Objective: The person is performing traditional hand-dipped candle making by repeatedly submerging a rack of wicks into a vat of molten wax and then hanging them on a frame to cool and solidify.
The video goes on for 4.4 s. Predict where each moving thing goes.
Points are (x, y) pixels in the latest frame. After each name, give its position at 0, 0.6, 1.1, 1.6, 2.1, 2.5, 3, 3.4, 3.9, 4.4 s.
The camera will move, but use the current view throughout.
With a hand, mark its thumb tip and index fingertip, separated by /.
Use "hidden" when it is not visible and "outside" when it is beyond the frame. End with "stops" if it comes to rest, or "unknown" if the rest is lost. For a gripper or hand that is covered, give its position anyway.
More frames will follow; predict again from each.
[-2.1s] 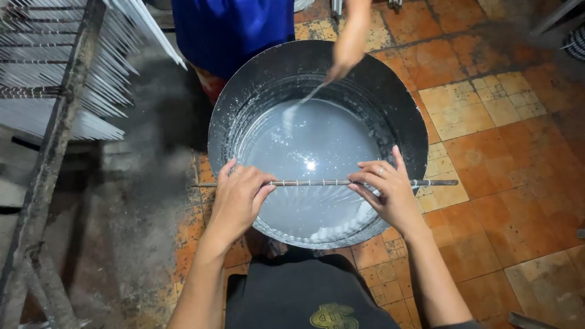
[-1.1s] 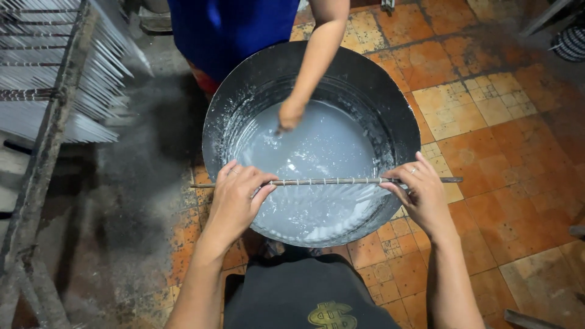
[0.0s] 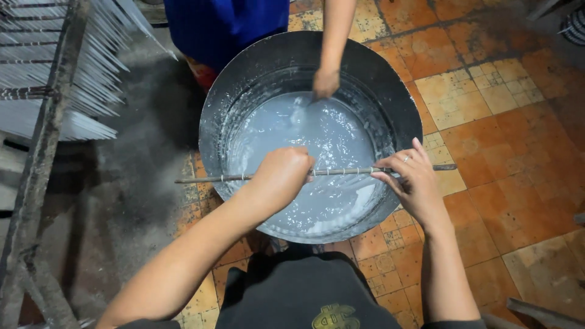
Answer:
dark rod with hanging candle wicks: (322, 173) (317, 160) (306, 142) (296, 109) (299, 164) (306, 174) (307, 168) (307, 140) (313, 110) (302, 98)
left hand: (305, 179)/(301, 178) (301, 165)/(298, 164) (291, 148)/(286, 148) (285, 114)/(280, 111) (293, 170)/(291, 172) (287, 185)/(296, 182) (293, 176)/(297, 177) (295, 140)/(292, 145) (297, 105)/(291, 107) (287, 93)/(276, 82)
right hand: (372, 176)/(375, 168) (436, 178)/(432, 184) (411, 173)/(419, 167) (415, 173)/(424, 173) (413, 168)/(421, 164) (411, 166)/(414, 164) (413, 168)/(418, 170) (412, 169)/(416, 170) (400, 98)/(404, 65) (380, 73)/(388, 60)

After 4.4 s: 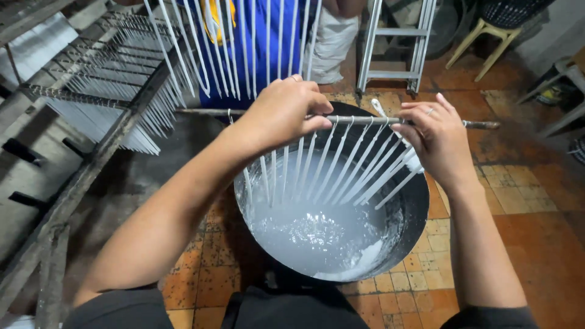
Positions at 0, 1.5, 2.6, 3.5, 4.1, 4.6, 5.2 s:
dark rod with hanging candle wicks: (336, 133) (311, 204) (346, 140) (346, 141) (348, 145) (349, 165) (343, 178)
left hand: (328, 126)/(322, 118) (308, 204)/(304, 204) (339, 133)/(332, 129) (341, 132)/(337, 129) (343, 139)/(337, 134) (343, 162)/(335, 158) (330, 177)/(327, 170)
right hand: (392, 127)/(399, 121) (359, 245)/(360, 241) (358, 251)/(360, 251) (356, 251)/(359, 252) (357, 251)/(360, 251) (411, 201)/(428, 191) (388, 182)/(388, 176)

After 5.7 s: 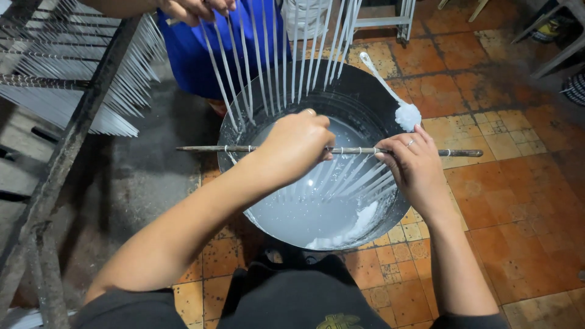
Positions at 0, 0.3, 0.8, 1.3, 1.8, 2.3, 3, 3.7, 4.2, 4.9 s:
dark rod with hanging candle wicks: (336, 154) (336, 154) (329, 150) (329, 152) (318, 140) (304, 130) (306, 129) (335, 128) (344, 139) (339, 139)
left hand: (326, 158)/(322, 150) (326, 158)/(319, 154) (321, 155)/(313, 153) (321, 154)/(315, 153) (309, 141)/(305, 139) (298, 133)/(293, 133) (299, 133)/(295, 133) (326, 126)/(319, 124) (334, 146)/(329, 138) (297, 211)/(289, 210)
right hand: (375, 155)/(376, 148) (373, 156)/(373, 148) (383, 153)/(379, 144) (388, 151)/(385, 137) (346, 217)/(350, 205) (346, 215)/(347, 209) (348, 210)/(348, 209) (411, 143)/(408, 136) (377, 143)/(376, 130) (383, 141)/(381, 134)

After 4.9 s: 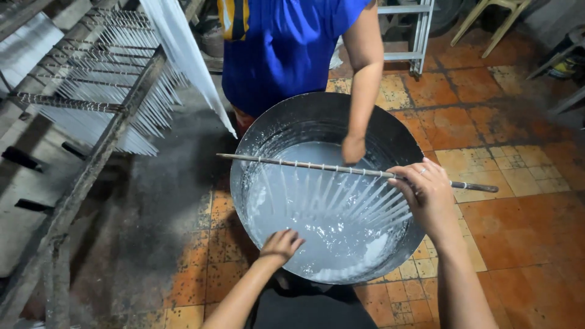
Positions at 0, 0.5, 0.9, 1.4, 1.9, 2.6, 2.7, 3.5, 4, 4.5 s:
dark rod with hanging candle wicks: (347, 175) (351, 178) (351, 184) (351, 191) (340, 190) (323, 159) (318, 170) (313, 208) (327, 175) (351, 142)
left hand: (304, 241)/(296, 239) (294, 203)/(293, 206) (316, 182)/(312, 171) (328, 190)/(328, 178) (328, 193)/(323, 188) (307, 163)/(307, 162) (304, 175)/(306, 172) (298, 213)/(304, 213) (308, 171)/(312, 174) (329, 130)/(330, 132)
right hand: (390, 180)/(388, 173) (391, 185)/(390, 177) (388, 191)/(386, 180) (381, 198)/(382, 181) (367, 200)/(371, 181) (348, 248)/(350, 240) (350, 246)/(351, 242) (349, 249)/(347, 247) (358, 247)/(354, 245) (350, 252)/(351, 252)

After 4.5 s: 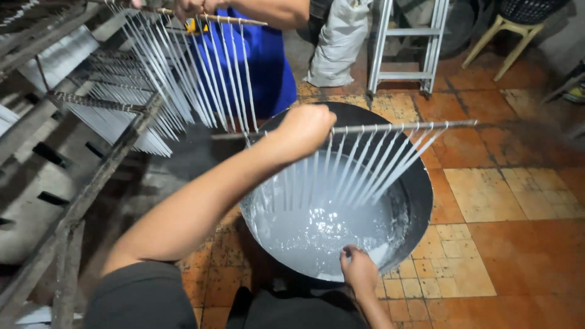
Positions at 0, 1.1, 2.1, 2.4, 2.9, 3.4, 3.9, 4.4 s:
dark rod with hanging candle wicks: (342, 139) (337, 135) (324, 181) (338, 155) (347, 130) (342, 133) (354, 139) (365, 132)
left hand: (322, 127)/(323, 129) (324, 121)/(321, 124) (309, 183)/(311, 183) (321, 145)/(322, 149) (321, 114)/(333, 114) (321, 112)/(329, 116) (327, 118)/(339, 118) (340, 112)/(350, 112)
right hand: (342, 251)/(343, 251) (338, 254)/(342, 254) (340, 248)/(340, 252) (340, 251)/(343, 254) (340, 254)/(338, 251) (329, 264)/(330, 266) (320, 273)/(328, 271) (325, 282)/(333, 283)

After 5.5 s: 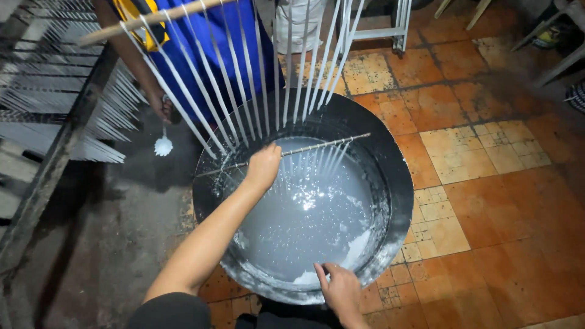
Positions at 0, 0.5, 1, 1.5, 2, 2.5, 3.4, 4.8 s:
dark rod with hanging candle wicks: (288, 154) (289, 190) (289, 202) (285, 180) (288, 173) (305, 172) (307, 190) (345, 182)
left hand: (271, 160)/(274, 158) (273, 202)/(278, 193) (272, 215)/(280, 209) (269, 185)/(275, 181) (270, 170)/(273, 174) (277, 155)/(274, 151) (200, 197)/(205, 186) (346, 166)/(340, 157)
right hand: (315, 266)/(321, 274) (312, 261)/(315, 269) (312, 264)/(313, 267) (315, 264)/(319, 270) (314, 267)/(321, 260) (357, 161)/(350, 147) (389, 149)/(393, 137) (399, 159)/(403, 144)

